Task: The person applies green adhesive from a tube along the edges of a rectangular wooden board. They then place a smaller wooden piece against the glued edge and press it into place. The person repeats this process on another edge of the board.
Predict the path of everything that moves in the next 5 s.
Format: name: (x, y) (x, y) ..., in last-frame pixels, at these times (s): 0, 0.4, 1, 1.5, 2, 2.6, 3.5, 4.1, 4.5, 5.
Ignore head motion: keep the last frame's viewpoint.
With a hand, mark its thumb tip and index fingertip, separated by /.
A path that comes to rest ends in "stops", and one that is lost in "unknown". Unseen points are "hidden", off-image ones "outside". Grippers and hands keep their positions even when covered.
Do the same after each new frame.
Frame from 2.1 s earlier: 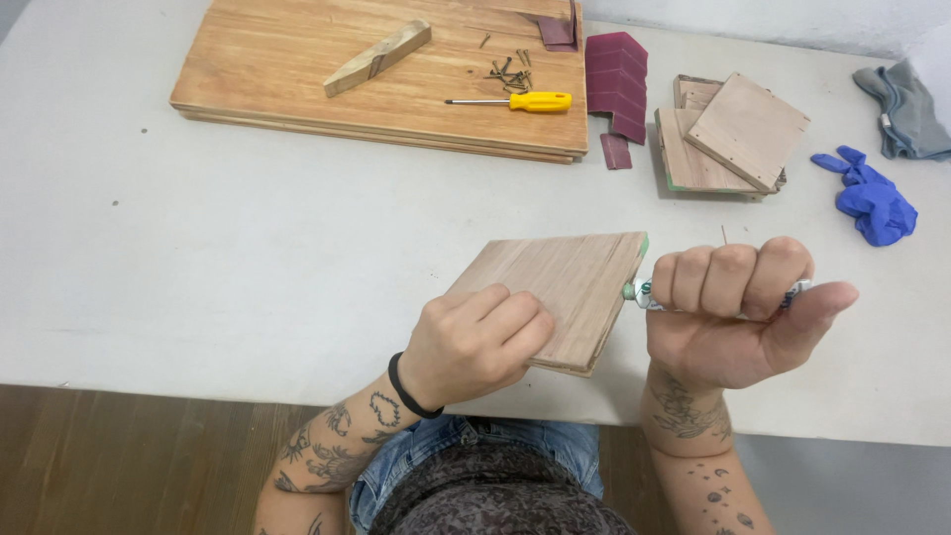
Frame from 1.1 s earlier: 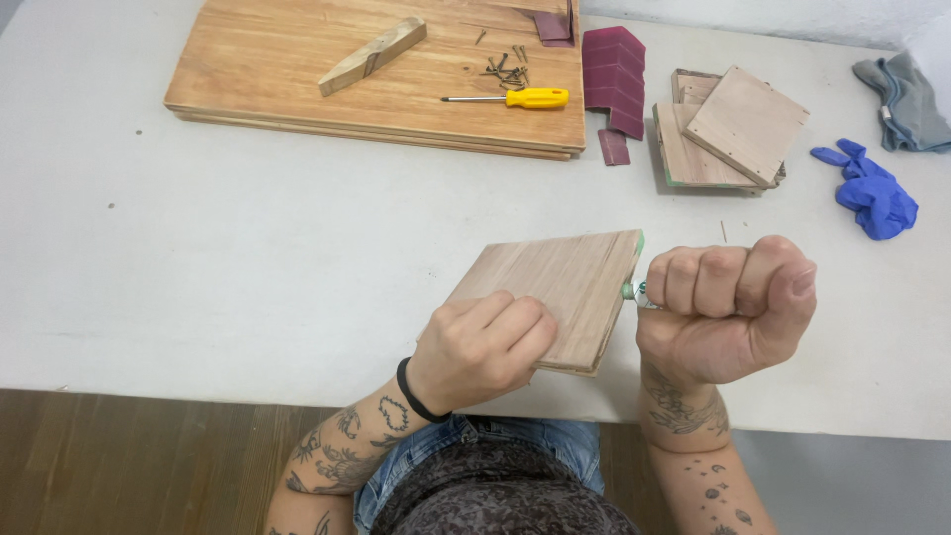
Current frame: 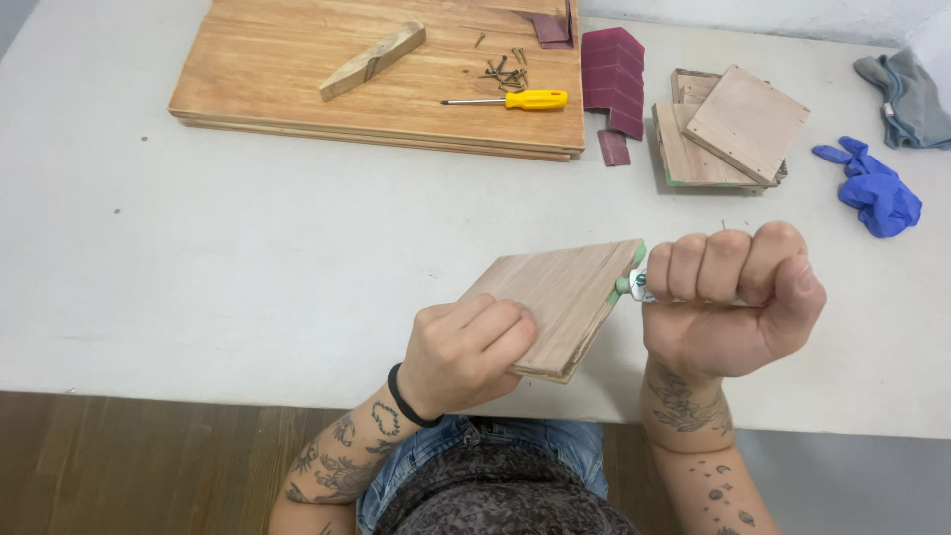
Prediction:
white tube of green adhesive: (707, 290) (705, 293) (694, 295) (693, 293) (715, 281) (710, 296) (701, 283) (706, 290) (806, 318) (857, 269)
left hand: (491, 328)/(518, 331) (494, 324)/(517, 334) (511, 313)/(523, 335) (511, 311)/(522, 330) (492, 333)/(521, 338) (499, 323)/(526, 336) (506, 311)/(532, 320) (530, 301)/(526, 328) (513, 318)/(527, 337) (514, 326)/(527, 327)
right hand: (797, 263)/(749, 295) (792, 251)/(746, 287) (768, 280)/(734, 307) (762, 271)/(732, 303) (797, 248)/(758, 279) (806, 256)/(753, 295) (771, 247)/(737, 281) (778, 261)/(739, 294) outside/(886, 344) outside/(930, 296)

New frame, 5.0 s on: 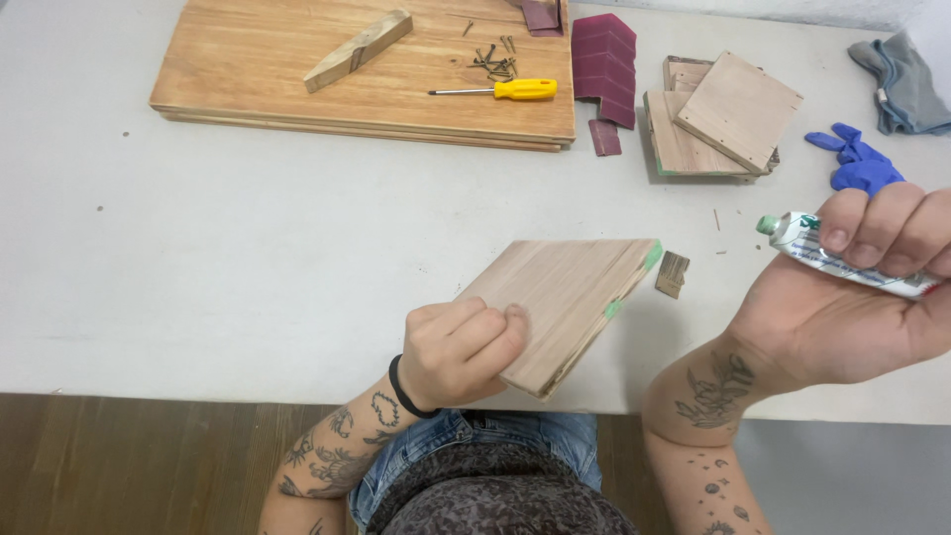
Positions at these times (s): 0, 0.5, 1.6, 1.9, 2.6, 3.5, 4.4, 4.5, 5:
rectangular plywood board: (556, 300) (558, 297) (550, 278) (633, 285) (708, 262) (725, 99) (543, 223) (535, 235) (540, 235)
white tube of green adhesive: (850, 259) (796, 280) (682, 340) (828, 266) (807, 188) (741, 177) (706, 321) (698, 319) (753, 293)
left hand: (506, 320)/(519, 321) (523, 338)/(510, 310) (562, 323)/(535, 263) (295, 421)/(329, 317) (389, 329)/(443, 308) (541, 305)/(529, 241) (522, 333)/(489, 333) (542, 315)/(512, 275) (526, 226)/(526, 253)
right hand: outside/(923, 285) (941, 266)/(882, 294) (594, 310)/(597, 289) (726, 279)/(744, 231) (851, 227)/(810, 178) (792, 113)/(760, 97) (615, 275)/(647, 259) (610, 277)/(633, 260) (741, 310)/(697, 275)

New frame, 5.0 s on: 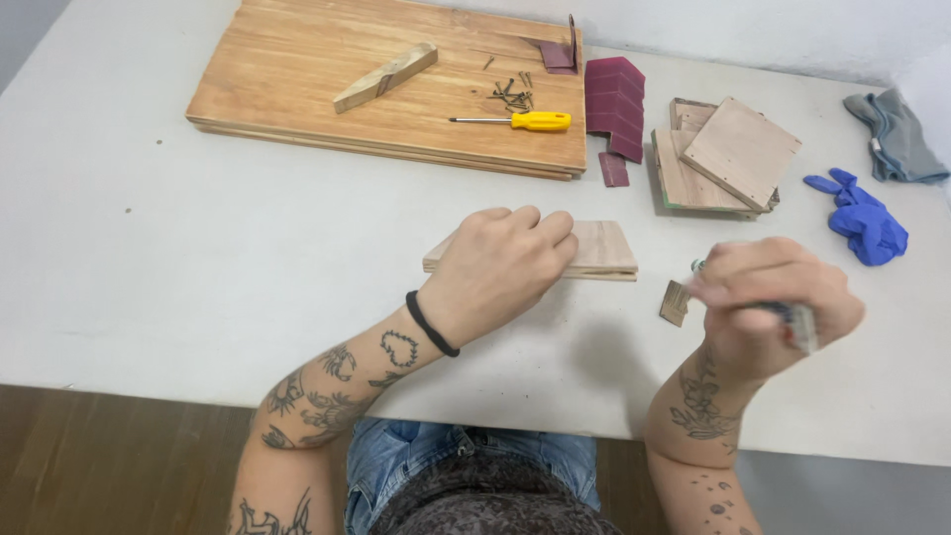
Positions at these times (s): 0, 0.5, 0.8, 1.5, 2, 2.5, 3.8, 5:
rectangular plywood board: (557, 250) (641, 251) (635, 231) (644, 250) (645, 261) (647, 276) (628, 257) (612, 251)
white tube of green adhesive: (765, 308) (839, 355) (816, 340) (827, 309) (809, 306) (803, 305) (786, 300) (788, 296)
left hand: (545, 240)/(543, 266) (595, 241)/(610, 242) (624, 225)/(655, 227) (614, 254)/(660, 238) (626, 291)/(652, 251) (636, 304)/(657, 265) (607, 265)/(652, 248) (625, 258)/(644, 251)
right hand: (755, 322)/(710, 290) outside/(928, 382) outside/(905, 375) outside/(890, 344) outside/(895, 350) outside/(891, 356) outside/(870, 317) outside/(868, 306)

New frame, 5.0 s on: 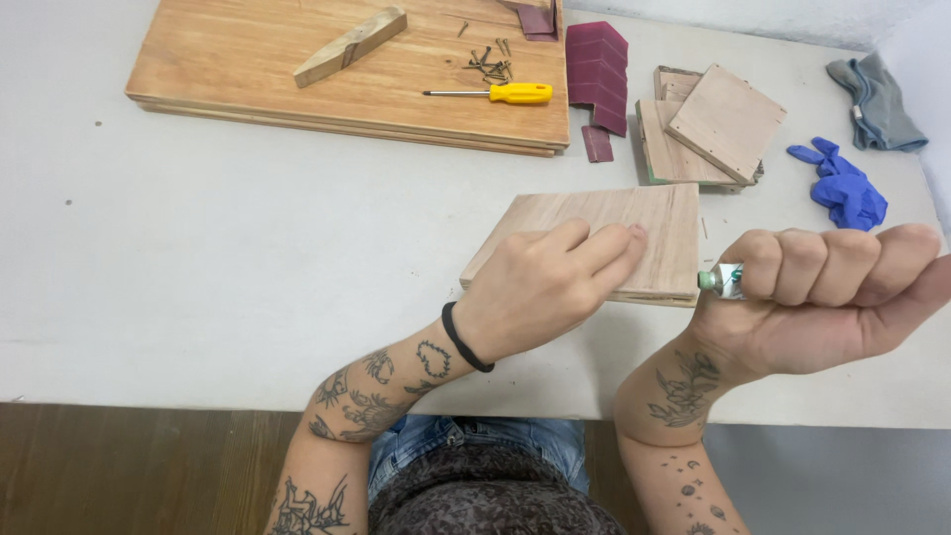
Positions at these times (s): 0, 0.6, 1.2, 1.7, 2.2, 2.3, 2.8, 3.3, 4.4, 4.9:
rectangular plywood board: (597, 238) (585, 241) (580, 252) stops
white tube of green adhesive: (780, 281) (766, 271) (765, 270) (770, 270) (773, 275) (771, 273) (769, 276) (770, 279) stops
left hand: (611, 244)/(631, 237) (592, 241)/(600, 255) (589, 248)/(587, 284) (594, 250)/(592, 285) stops
right hand: (950, 262)/(862, 291) (934, 240)/(834, 272) (919, 229)/(835, 268) (920, 230)/(840, 272) (918, 236)/(848, 278) (912, 232)/(844, 277) (923, 239)/(845, 280) (926, 244)/(848, 285) (928, 256)/(847, 294) (927, 257)/(847, 293)

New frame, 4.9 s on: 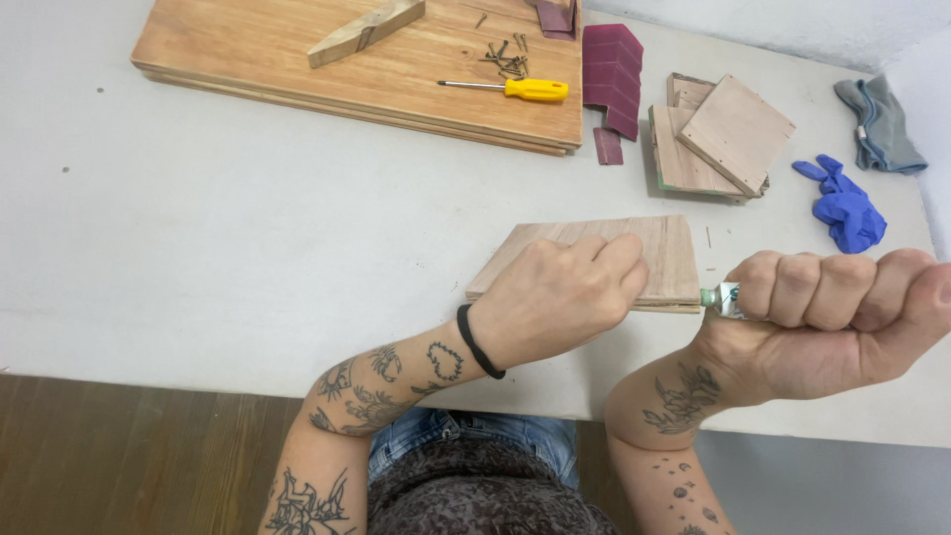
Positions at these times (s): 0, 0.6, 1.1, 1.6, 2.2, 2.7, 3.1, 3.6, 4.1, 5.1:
rectangular plywood board: (597, 257) (595, 258) (594, 255) (614, 245) (638, 234) (631, 229) (623, 225) (627, 225) (632, 218) (634, 220)
white tube of green adhesive: (785, 300) (784, 302) (781, 301) (866, 326) (864, 283) (817, 288) (817, 300) (816, 301) (807, 303) (870, 268)
left hand: (611, 255)/(604, 290) (612, 254)/(603, 291) (610, 254)/(604, 287) (621, 240)/(617, 252) (608, 219)/(631, 224) (613, 239)/(624, 218) (593, 218)/(614, 218) (599, 226)/(624, 217) stops
right hand: (943, 283)/(861, 314) (942, 286)/(860, 317) (942, 286)/(858, 315) outside/(948, 361) (940, 322)/(930, 275) (846, 297)/(873, 279) (826, 306)/(873, 298) (828, 306)/(869, 296) (808, 307)/(858, 288) (858, 269)/(921, 270)

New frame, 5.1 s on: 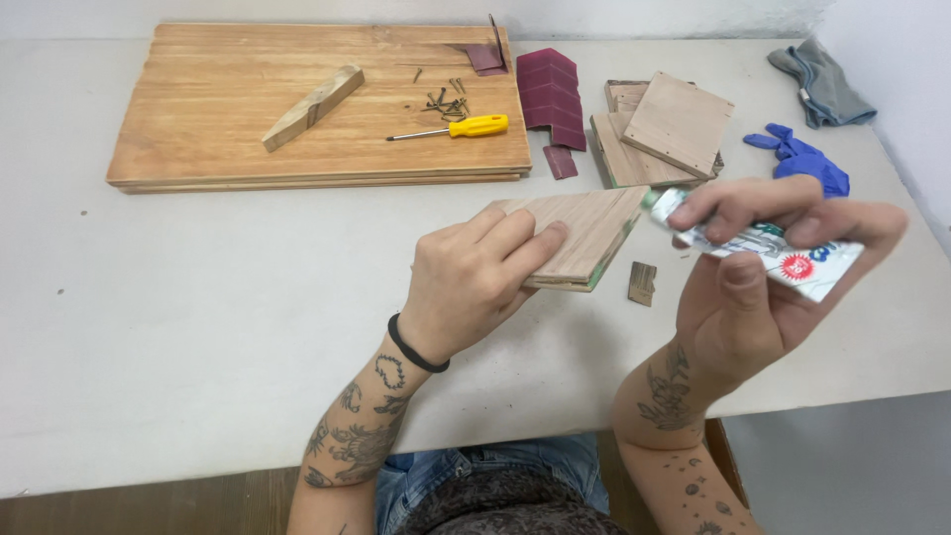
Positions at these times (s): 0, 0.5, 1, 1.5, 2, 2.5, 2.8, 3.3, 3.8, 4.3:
rectangular plywood board: (565, 235) (536, 243) (674, 220) (769, 70) (505, 140) (453, 206) (488, 268) (504, 263) (510, 268) (515, 270)
white tube of green adhesive: (758, 244) (636, 232) (714, 161) (654, 157) (622, 169) (714, 193) (741, 259) (682, 319) (633, 292) (644, 295)
left hand: (535, 248)/(556, 233) (555, 251)/(527, 242) (224, 205)/(293, 182) (532, 241)/(507, 140) (475, 211)/(453, 156) (397, 210)/(444, 196) (438, 263)/(472, 250) (460, 247)/(491, 230) (462, 251)/(495, 236) (465, 252)/(501, 244)
right hand: (743, 247)/(805, 236) (583, 232)/(573, 232) (782, 171)/(756, 182) (735, 119)/(701, 111) (602, 173)/(602, 148) (742, 197)/(713, 165) (732, 269)/(684, 266) (835, 267)/(740, 320) (719, 200)/(678, 271) (731, 201)/(693, 273)

